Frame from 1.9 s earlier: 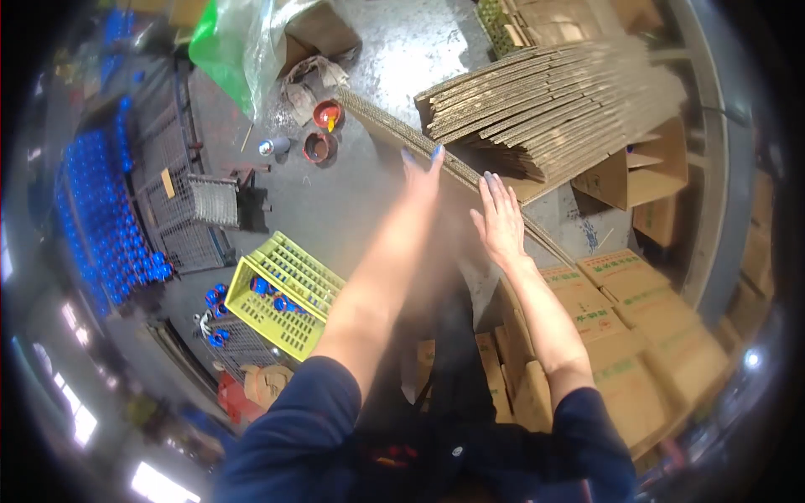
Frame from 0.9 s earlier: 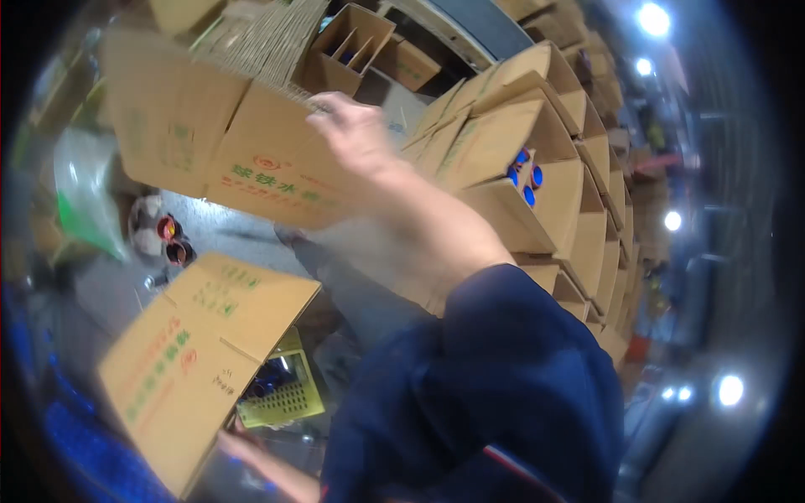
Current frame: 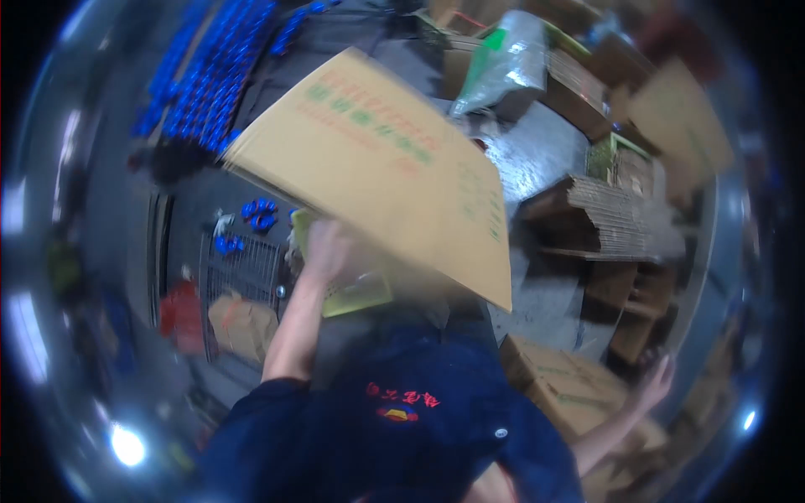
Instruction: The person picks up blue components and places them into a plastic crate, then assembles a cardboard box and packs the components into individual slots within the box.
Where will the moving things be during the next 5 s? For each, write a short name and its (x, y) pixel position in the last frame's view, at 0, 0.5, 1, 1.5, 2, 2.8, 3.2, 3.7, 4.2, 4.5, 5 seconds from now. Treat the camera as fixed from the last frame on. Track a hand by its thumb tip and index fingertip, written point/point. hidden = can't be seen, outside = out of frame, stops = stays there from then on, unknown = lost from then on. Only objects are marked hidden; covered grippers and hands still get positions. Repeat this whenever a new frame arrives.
printed cardboard box: (384, 170) (506, 48) outside outside outside (404, 2) (406, 21) (399, 30) (392, 33) (419, 51) (406, 53)
yellow plastic crate: (342, 277) (342, 277) (346, 262) (344, 253) (326, 231) (326, 231) (326, 231) hidden hidden hidden hidden
left hand: (348, 228)/(352, 222) (349, 75)/(363, 68) (331, 169)/(339, 174) (335, 174)/(337, 178) (345, 44)/(340, 45) outside/(410, 2) (421, 30)/(404, 20) (383, 29)/(382, 13) (371, 41)/(372, 25) (367, 51)/(370, 33) (412, 61)/(417, 47)
right hand: (664, 360)/(664, 350) (689, 133)/(685, 130) unknown

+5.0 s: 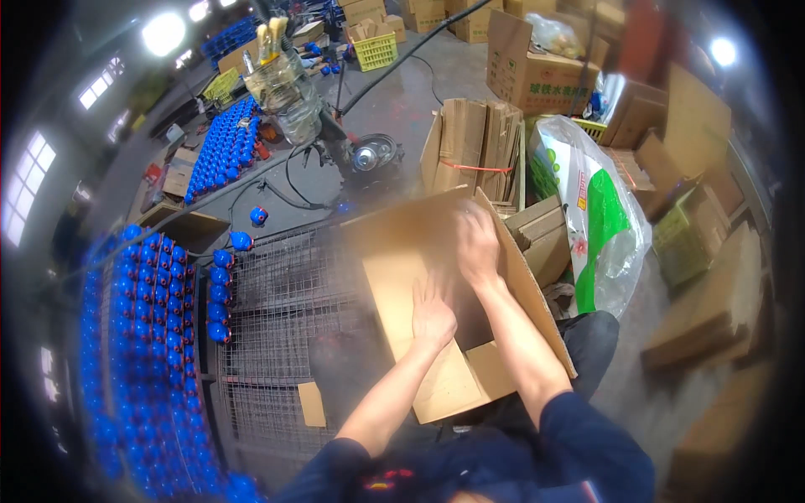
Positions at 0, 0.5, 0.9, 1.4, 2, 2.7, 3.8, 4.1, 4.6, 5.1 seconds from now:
printed cardboard box: (453, 302) (454, 315) (452, 309) (453, 313) (460, 313) (451, 326) (463, 297) (463, 287) (462, 283) (457, 280)
left hand: (457, 301)/(451, 274) (450, 305)/(449, 273) (479, 332)/(475, 304) (491, 345)/(488, 346) (387, 234)/(375, 220) (384, 296)/(374, 290) (359, 264)/(348, 242) (399, 251)/(393, 236) (404, 252)/(396, 234) (410, 257)/(398, 241)
right hand: (463, 221)/(461, 215) (534, 303)/(526, 290) (473, 350)/(457, 346) (512, 276)/(520, 282) (470, 314)/(457, 303) (479, 281)/(487, 253) (546, 248)/(544, 242) (557, 267)/(545, 248) (554, 264)/(545, 245) (552, 263)/(542, 252)

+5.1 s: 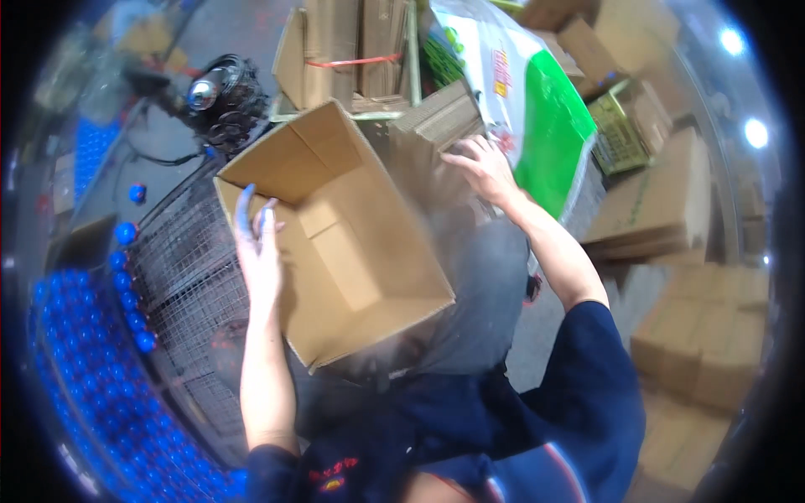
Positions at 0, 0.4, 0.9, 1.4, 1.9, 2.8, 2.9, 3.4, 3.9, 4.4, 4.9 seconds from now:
printed cardboard box: (333, 233) (305, 268) (305, 268) (330, 249) (348, 236) (322, 315) (343, 284) (354, 248) (359, 269) (292, 308) (212, 263)
plain cardboard sheet: (453, 151) (475, 177) (490, 292) (400, 199) (359, 220) (342, 258) (339, 264) (327, 290) stops
plain cardboard sheet: (453, 148) (469, 163) (419, 165) (267, 230) (183, 281) stops
plain cardboard sheet: (453, 150) (469, 164) (429, 163) (276, 226) (183, 281) stops
left hand: (269, 212)/(252, 192) (315, 231)/(297, 200) (401, 341)/(399, 294) (240, 363)/(246, 340) (222, 350)/(226, 339) (321, 430)/(313, 427) (309, 412)/(303, 400) (280, 428)/(285, 417) (221, 403)/(221, 396) (299, 500)/(297, 499) outside
right hand: (464, 169)/(448, 157) (534, 142)/(528, 125) (474, 422)/(470, 426) (503, 222)/(504, 201) (390, 216)/(392, 196) (354, 317)/(359, 292) (383, 293)/(368, 274) (380, 280)/(361, 264) (382, 273)/(365, 251) (314, 304)/(302, 287) (307, 290)/(303, 259)

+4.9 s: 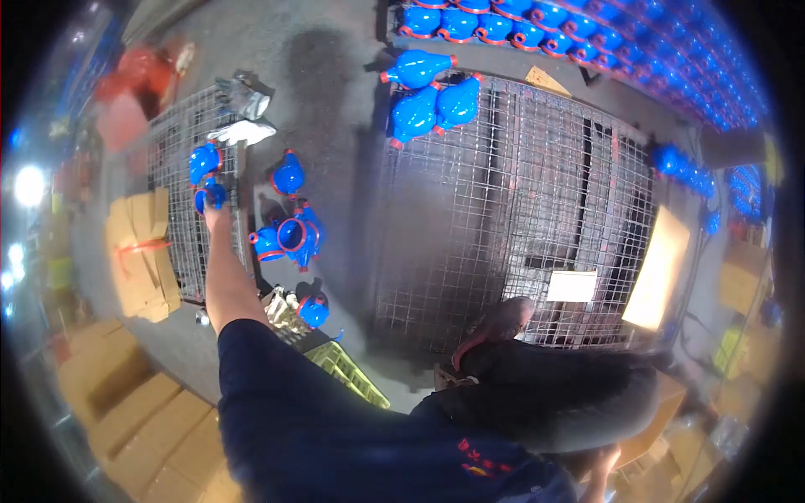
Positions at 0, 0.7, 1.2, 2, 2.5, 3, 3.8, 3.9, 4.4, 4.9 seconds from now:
printed cardboard box: (654, 421) (642, 427) (650, 428) (643, 374) (655, 400) (628, 420) (612, 427) stops
blue valve housing with red rims: (210, 197) (334, 191) (506, 244) stops
blue valve housing with red rims: (204, 161) (204, 161) (204, 161) (198, 150) (200, 181) (321, 195) (625, 502) outside outside outside
left hand: (217, 199)/(198, 197) (320, 212)/(316, 199) (418, 177)/(412, 162) (198, 150)/(177, 139) (207, 180)/(179, 181) (302, 218)/(316, 193) (594, 494)/(641, 463) outside/(621, 492) (581, 489)/outside (659, 489)/(677, 500)
right hand: (599, 435)/(606, 430) (599, 437)/(604, 431) (598, 440)/(600, 435) (609, 448)/(612, 443) (599, 440)/(600, 435) (585, 435)/(596, 426) (585, 495)/(598, 479) outside/(601, 492) outside/(592, 502) (599, 502)/(617, 480)

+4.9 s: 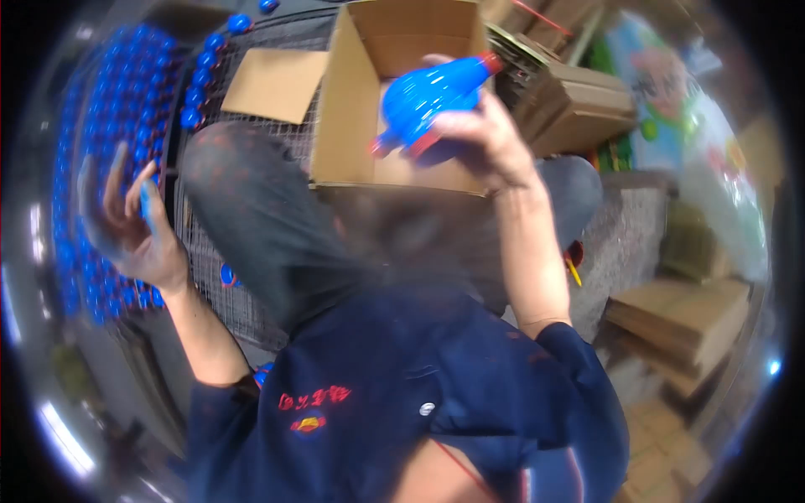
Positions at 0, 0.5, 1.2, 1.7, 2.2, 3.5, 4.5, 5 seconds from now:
plain cardboard sheet: (274, 84) (274, 84) (274, 84) (274, 84) (274, 84) (274, 84) (275, 69) (424, 69)
plain cardboard sheet: (274, 84) (274, 84) (274, 84) (274, 84) (274, 84) (274, 84) (276, 73) (245, 59)
small cardboard piece: (269, 198) (269, 198) (269, 198) (269, 198) hidden (302, 128) (236, 164) (220, 141)
blue valve housing with red rims: (230, 274) (230, 274) (205, 176) (245, 64) (321, 51) hidden (373, 128) (373, 128)
blue valve housing with red rims: (431, 107) hidden hidden (378, 156) stops
left hand: (148, 177)/(98, 164) (230, 285)/(237, 296) (207, 193)/(222, 176) (260, 98)/(241, 64) (280, 122)/(258, 83) (303, 123)/(306, 130) (254, 131)/(260, 132) (235, 101)/(243, 101)
right hand: (434, 118)/(430, 67) (407, 147)/(418, 155) (338, 53)/(347, 40) (270, 87)/(296, 48) (370, 19)/(368, 30) (415, 56)/(423, 49) outside (438, 62)/(456, 64)

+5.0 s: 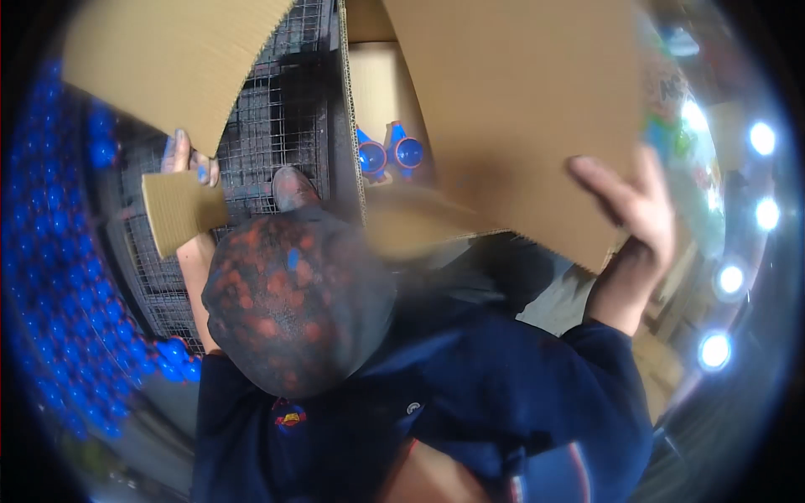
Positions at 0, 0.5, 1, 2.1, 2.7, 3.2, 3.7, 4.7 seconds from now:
plain cardboard sheet: (522, 113) (410, 154) hidden hidden hidden (391, 73) stops
plain cardboard sheet: (170, 57) (296, 62) (568, 126) hidden hidden (431, 71) stops
small cardboard piece: (184, 210) (219, 216) (261, 170) (206, 332) (209, 314) (211, 356) (212, 321) (272, 162)
blue valve housing with red rims: hidden hidden hidden (181, 330) (120, 302) (112, 240) (163, 296) hidden
blue valve housing with red rims: (189, 372) (189, 372) (189, 372) (189, 372) (189, 372) (187, 365) (178, 284) (252, 44)
left hand: (178, 134)/(188, 128) (226, 131)/(235, 122) (296, 65)/(313, 54) (192, 338)/(198, 329) (190, 317)/(195, 317) (189, 355)/(194, 359) (190, 306)/(206, 298) (269, 95)/(223, 56)
right hand: (575, 144)/(567, 124) (414, 150)/(427, 149) (636, 128)/(633, 100) (470, 2)/outside (152, 174)/(159, 215) (237, 49)/(188, 130) outside/(269, 84) (423, 146)/(428, 139)

